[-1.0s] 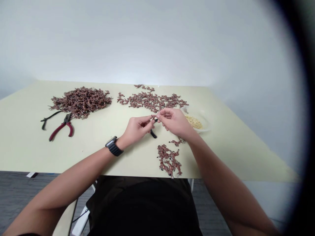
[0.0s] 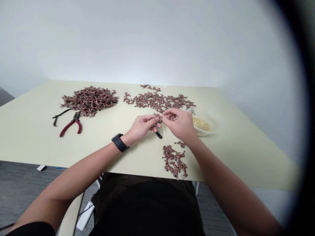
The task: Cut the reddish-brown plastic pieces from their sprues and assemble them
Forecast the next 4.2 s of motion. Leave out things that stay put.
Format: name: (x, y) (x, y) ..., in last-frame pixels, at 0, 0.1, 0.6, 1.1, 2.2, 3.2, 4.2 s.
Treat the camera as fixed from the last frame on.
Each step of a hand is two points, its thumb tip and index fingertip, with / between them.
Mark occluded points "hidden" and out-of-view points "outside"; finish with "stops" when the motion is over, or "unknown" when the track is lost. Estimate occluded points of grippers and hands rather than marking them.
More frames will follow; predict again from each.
left hand: (161, 118)/(163, 120) (161, 118)/(163, 120) (162, 119)/(163, 123) (161, 122)/(157, 130) (161, 122)/(159, 128) (161, 123)/(159, 129) (161, 125)/(157, 129)
right hand: (163, 117)/(163, 117) (164, 117)/(163, 118) (163, 118)/(162, 120) (160, 118)/(160, 120) (159, 118)/(160, 122) (159, 119)/(161, 123) (157, 123)/(162, 127)

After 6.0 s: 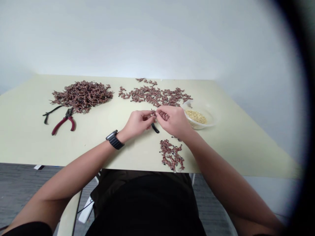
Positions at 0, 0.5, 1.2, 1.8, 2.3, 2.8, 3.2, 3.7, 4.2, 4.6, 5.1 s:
left hand: (156, 118)/(154, 124) (154, 119)/(154, 123) (154, 119)/(153, 124) (153, 118)/(155, 119) (156, 116)/(155, 113) (157, 120)/(155, 113) (157, 121)/(155, 116) (158, 124)/(155, 119) (159, 122)/(156, 120) (157, 120)/(154, 116) (159, 121)/(156, 119)

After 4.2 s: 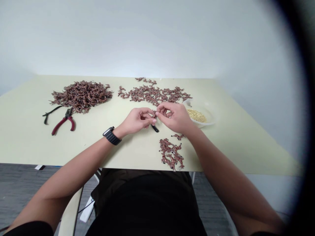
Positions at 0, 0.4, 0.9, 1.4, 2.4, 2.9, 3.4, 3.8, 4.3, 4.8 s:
left hand: (158, 121)/(155, 119) (156, 120)/(153, 115) (158, 120)/(155, 118) (158, 117)/(155, 115) (157, 119)/(155, 116) (158, 119)/(155, 115) (158, 119)/(155, 116) (156, 120)/(154, 114) (159, 122)/(156, 117) (158, 118)/(155, 113)

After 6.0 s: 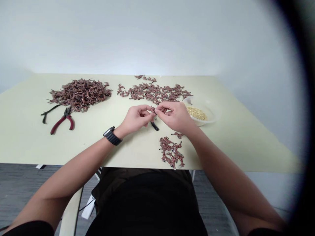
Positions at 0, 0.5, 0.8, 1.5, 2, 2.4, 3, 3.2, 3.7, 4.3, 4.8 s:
left hand: (157, 115)/(155, 114) (156, 119)/(155, 114) (157, 119)/(155, 112) (159, 119)/(153, 111) stops

